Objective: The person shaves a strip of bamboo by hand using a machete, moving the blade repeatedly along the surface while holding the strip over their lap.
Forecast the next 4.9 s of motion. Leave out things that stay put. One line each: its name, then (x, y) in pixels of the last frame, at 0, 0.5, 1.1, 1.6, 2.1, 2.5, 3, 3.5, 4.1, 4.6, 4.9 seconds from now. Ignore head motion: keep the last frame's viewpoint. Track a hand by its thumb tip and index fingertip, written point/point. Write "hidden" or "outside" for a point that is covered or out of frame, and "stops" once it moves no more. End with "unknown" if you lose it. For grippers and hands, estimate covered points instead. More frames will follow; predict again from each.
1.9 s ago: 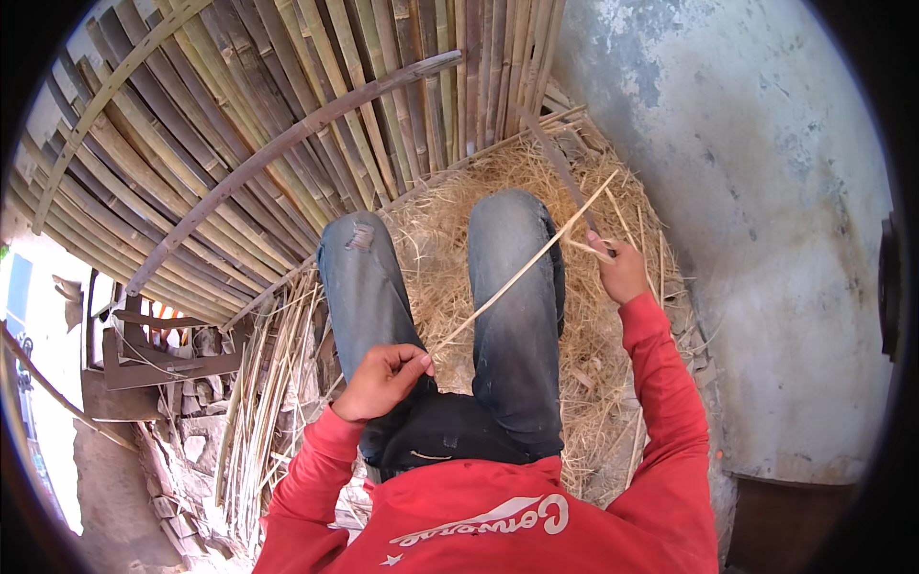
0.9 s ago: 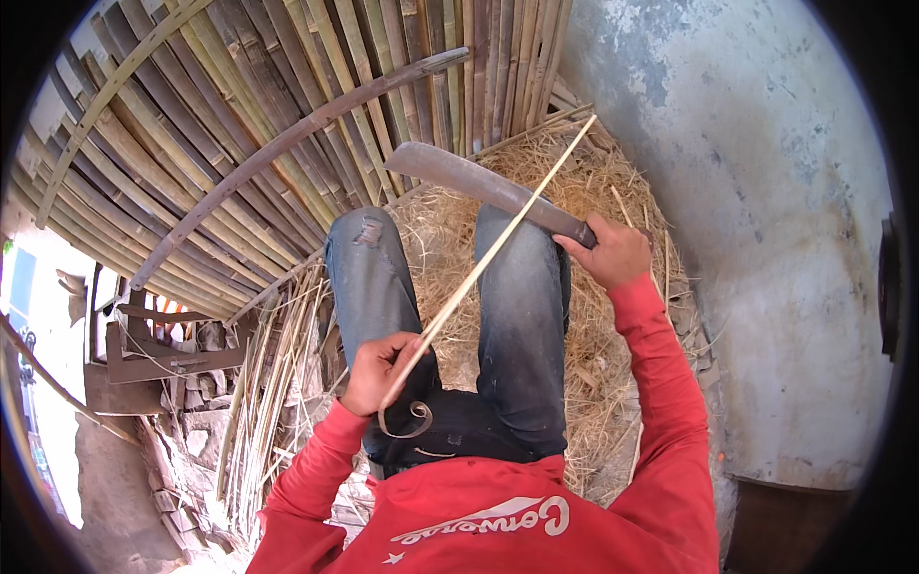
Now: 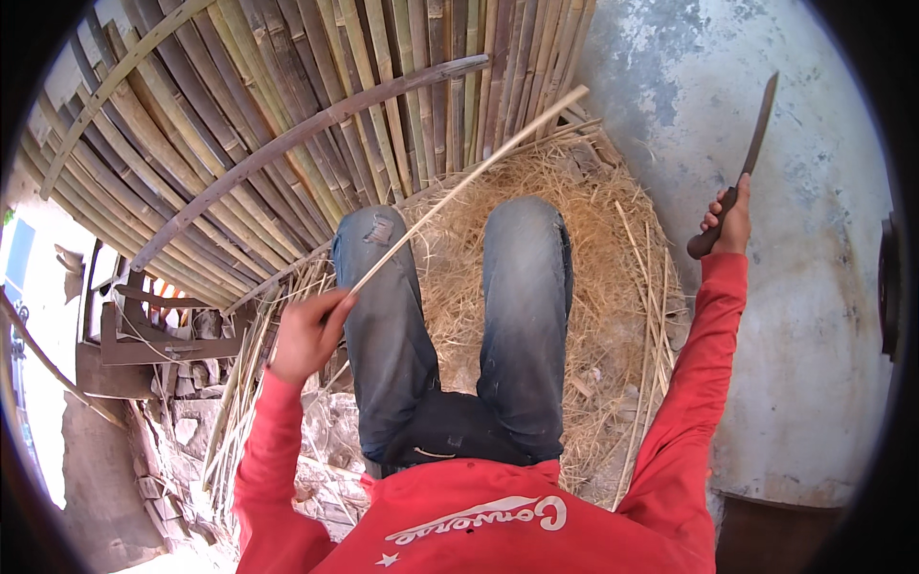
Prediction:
machete with dark wooden handle: (747, 169) (792, 278) (502, 81) (433, 208) (433, 211) (425, 214) (429, 216) (449, 218) (435, 222) (428, 219) (424, 222)
thin pale bamboo strip: (459, 188) (580, 135) hidden hidden hidden hidden hidden hidden hidden hidden hidden
left hand: (350, 301)/(352, 297) (639, 265)/(663, 249) (618, 431)/(624, 420) (528, 343)/(530, 317) (490, 352)/(492, 342) (301, 379)/(280, 376) (295, 372)/(290, 374) (282, 380)/(258, 365) (304, 377)/(278, 363) (291, 367)/(260, 363) (296, 360)/(283, 363)
right hand: (743, 175)/(720, 199) (795, 273)/(763, 264) (529, 183)/(550, 183) (482, 206)/(479, 195) (478, 212)/(475, 201) (468, 216)/(463, 202) (467, 216)/(463, 207) (481, 218)/(472, 205) stops

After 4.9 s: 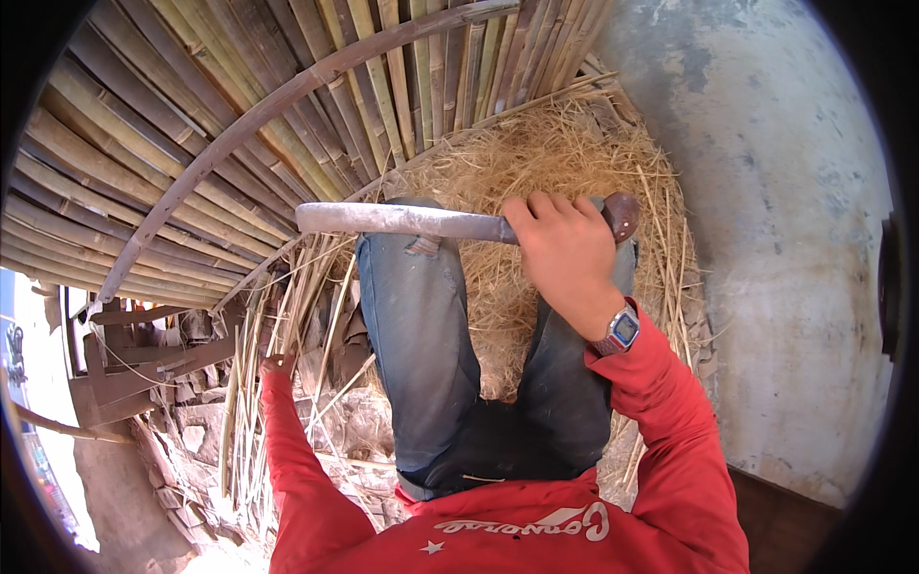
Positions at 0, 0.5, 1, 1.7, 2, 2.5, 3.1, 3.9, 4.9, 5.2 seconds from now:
machete with dark wooden handle: (464, 225) (462, 222) (470, 224) (462, 223) (460, 226) (454, 226) (468, 253) (496, 286) stops
small bunch of bamboo strips: hidden hidden hidden hidden (274, 345) (244, 314) (353, 197) (292, 221) (251, 361) hidden
left hand: (297, 349)/(283, 353) (282, 365)/(254, 357) (282, 354)/(255, 347) (284, 362)/(253, 354) (278, 368)/(265, 356) (246, 353)/(238, 348) (338, 232)/(347, 226) (282, 250)/(275, 238) (320, 365)/(296, 343) (335, 381)/(327, 357)
right hand: (535, 229)/(530, 215) (533, 227)/(522, 210) (541, 230)/(530, 213) (536, 231)/(526, 212) (530, 235)/(518, 214) (524, 231)/(515, 216) (555, 259)/(550, 239) (555, 276)/(552, 263) (552, 282)/(551, 272) (547, 284)/(546, 272)

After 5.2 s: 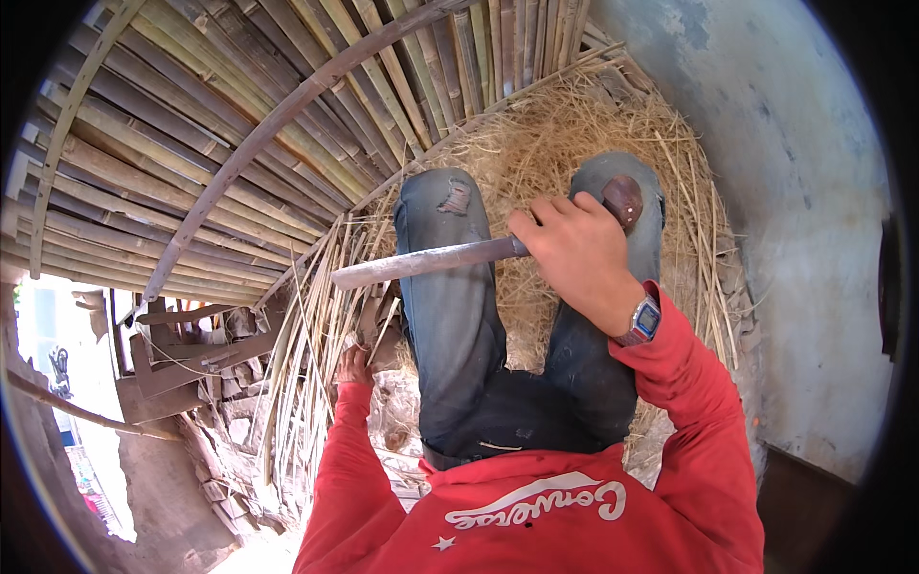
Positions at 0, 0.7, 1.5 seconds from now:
left hand: (371, 369)/(361, 346) (342, 341)/(335, 335) (249, 294)/(246, 285)

